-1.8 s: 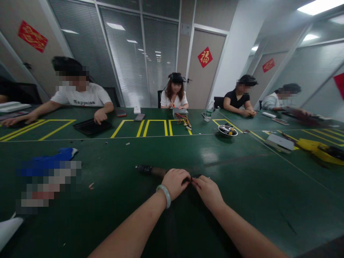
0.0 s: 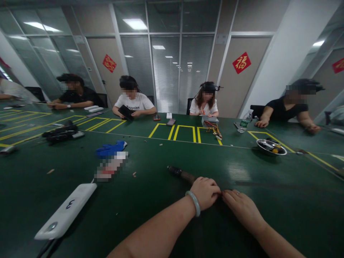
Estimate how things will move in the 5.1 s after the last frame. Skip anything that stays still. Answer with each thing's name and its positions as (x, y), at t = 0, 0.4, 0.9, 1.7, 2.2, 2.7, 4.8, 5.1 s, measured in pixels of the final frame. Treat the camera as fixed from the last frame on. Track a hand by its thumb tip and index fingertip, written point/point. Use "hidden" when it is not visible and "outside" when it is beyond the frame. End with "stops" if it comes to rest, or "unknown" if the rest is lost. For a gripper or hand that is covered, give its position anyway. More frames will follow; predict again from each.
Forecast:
black corded electric screwdriver: (191, 179) (205, 180) (307, 201) (307, 201) (307, 201) (307, 201) (255, 189) (202, 180)
left hand: (219, 194)/(221, 194) (217, 189)/(221, 183) (215, 194)/(211, 177) (212, 201)/(218, 185) (212, 202)/(217, 186) (211, 202)/(217, 186) (224, 196)/(225, 180) (220, 189)/(224, 180)
right hand: (227, 199)/(222, 197) (240, 192)/(238, 191) unknown

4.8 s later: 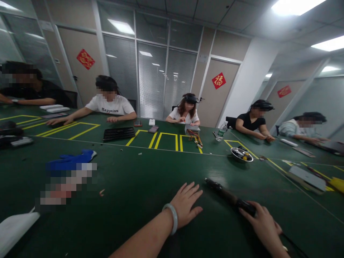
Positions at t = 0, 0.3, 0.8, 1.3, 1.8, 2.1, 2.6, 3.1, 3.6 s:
black corded electric screwdriver: (230, 197) (181, 194) (167, 194) (169, 194) (170, 196) (170, 196) (171, 196) (170, 197) (167, 195)
left hand: (202, 209)/(204, 191) (199, 202)/(203, 191) (199, 205)/(201, 193) (196, 208)/(200, 202) (196, 207)/(201, 204) (197, 209)/(201, 205) stops
right hand: (238, 208)/(241, 203) (201, 204)/(199, 194) (204, 219)/(203, 201) (218, 210)/(217, 212) (215, 213)/(212, 211) (215, 215)/(211, 215) (208, 211)/(206, 211) (208, 210)/(205, 209) (206, 207)/(200, 200)

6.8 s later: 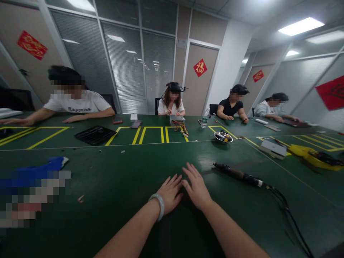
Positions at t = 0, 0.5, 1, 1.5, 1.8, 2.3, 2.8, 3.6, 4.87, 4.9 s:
black corded electric screwdriver: (238, 175) (238, 175) (226, 172) (157, 181) (157, 181) (157, 182) (159, 183) stops
right hand: (181, 185)/(179, 172) (252, 184)/(255, 174) (238, 181)/(240, 175) (181, 190)/(177, 177) (195, 196)/(198, 184) (205, 180)/(207, 182) (203, 182)/(205, 186) (200, 196)/(199, 196) (195, 198)/(196, 201) (195, 198)/(196, 201)

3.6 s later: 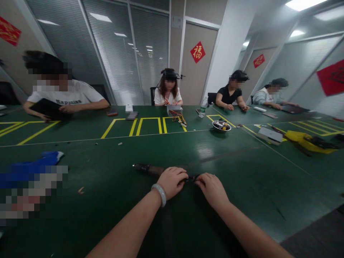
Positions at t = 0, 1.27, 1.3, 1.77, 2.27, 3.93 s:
black corded electric screwdriver: (159, 171) (159, 172) (159, 172) (159, 172) (159, 172) (230, 159)
left hand: (184, 182)/(189, 179) (184, 183)/(188, 180) (184, 183)/(188, 180) (184, 183)/(189, 180) (183, 183)/(189, 179) (182, 182)/(180, 166)
right hand: (198, 182)/(197, 182) (194, 184)/(195, 187) (193, 184)/(195, 187) (193, 181)/(194, 184) (193, 181)/(190, 179) (208, 170)/(209, 159)

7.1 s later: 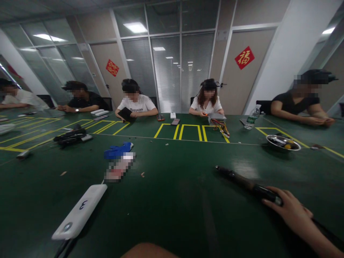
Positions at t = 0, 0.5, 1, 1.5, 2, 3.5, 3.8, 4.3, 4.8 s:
black corded electric screwdriver: (247, 184) (210, 179) (214, 178) (210, 178) (193, 179) stops
right hand: (262, 197)/(262, 188) (226, 191)/(225, 180) (252, 205)/(251, 197) (265, 210)/(264, 213) (241, 193)/(240, 193) (237, 191)/(233, 190) (237, 191)/(233, 190) stops

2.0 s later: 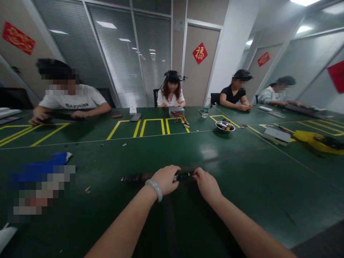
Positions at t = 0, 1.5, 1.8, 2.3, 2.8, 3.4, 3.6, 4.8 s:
left hand: (176, 181)/(180, 172) (182, 177)/(184, 176) stops
right hand: (195, 175)/(195, 175) (191, 175)/(188, 175) stops

